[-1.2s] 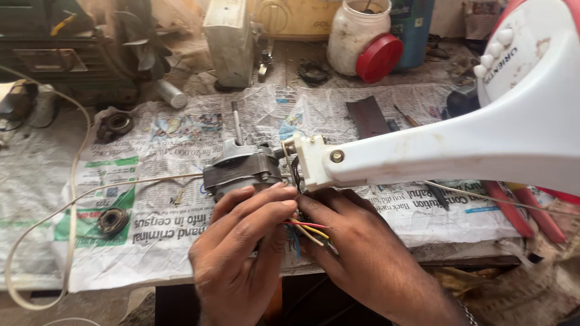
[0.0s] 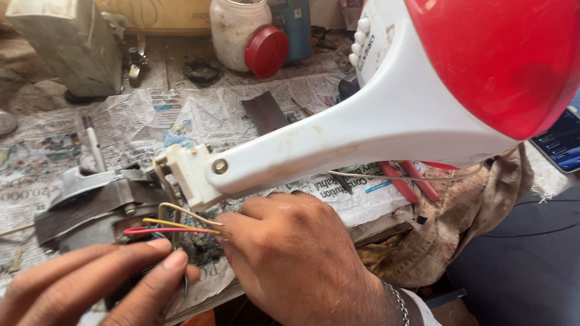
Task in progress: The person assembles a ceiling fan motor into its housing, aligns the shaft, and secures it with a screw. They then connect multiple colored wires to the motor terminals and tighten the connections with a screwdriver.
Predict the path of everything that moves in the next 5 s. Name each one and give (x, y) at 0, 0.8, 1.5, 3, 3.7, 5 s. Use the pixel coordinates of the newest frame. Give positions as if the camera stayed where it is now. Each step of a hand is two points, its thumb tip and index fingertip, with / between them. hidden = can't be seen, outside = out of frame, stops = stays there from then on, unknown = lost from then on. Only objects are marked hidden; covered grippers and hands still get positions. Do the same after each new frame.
bunch of colored motor wires: (177, 226) (181, 224) (190, 216) (191, 206) (200, 185) (183, 174)
left hand: (185, 285)/(183, 266) (153, 312)/(126, 284) outside/(133, 308) (193, 264)/(199, 234) (210, 235)/(227, 216) (206, 238)/(231, 213)
right hand: (229, 246)/(236, 240) (239, 215)/(237, 201) (232, 249)/(234, 239) (244, 233)/(245, 217) (247, 222)/(245, 206) (250, 225)/(249, 228)

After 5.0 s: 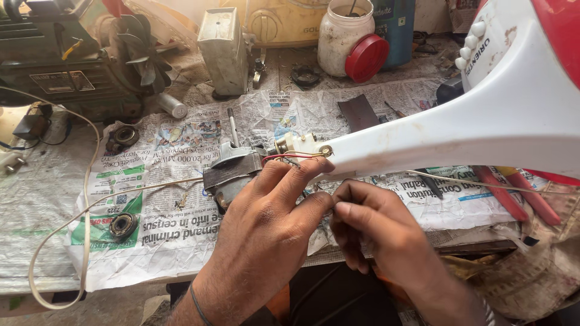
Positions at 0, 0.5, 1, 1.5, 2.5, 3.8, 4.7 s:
bunch of colored motor wires: (292, 159) (286, 155) (286, 155) (285, 155) (291, 165) (294, 172) (293, 178)
left hand: (305, 213)/(328, 195) (302, 208)/(319, 192) (303, 210)/(319, 191) (301, 209)/(318, 189) (301, 215)/(314, 195) (308, 217)/(309, 200) (286, 216)/(282, 206)
right hand: (340, 210)/(337, 214) (336, 207)/(338, 188) (344, 210)/(343, 195) (343, 207)/(341, 193) (340, 201)/(345, 188) (326, 204)/(327, 193) (332, 216)/(327, 193)

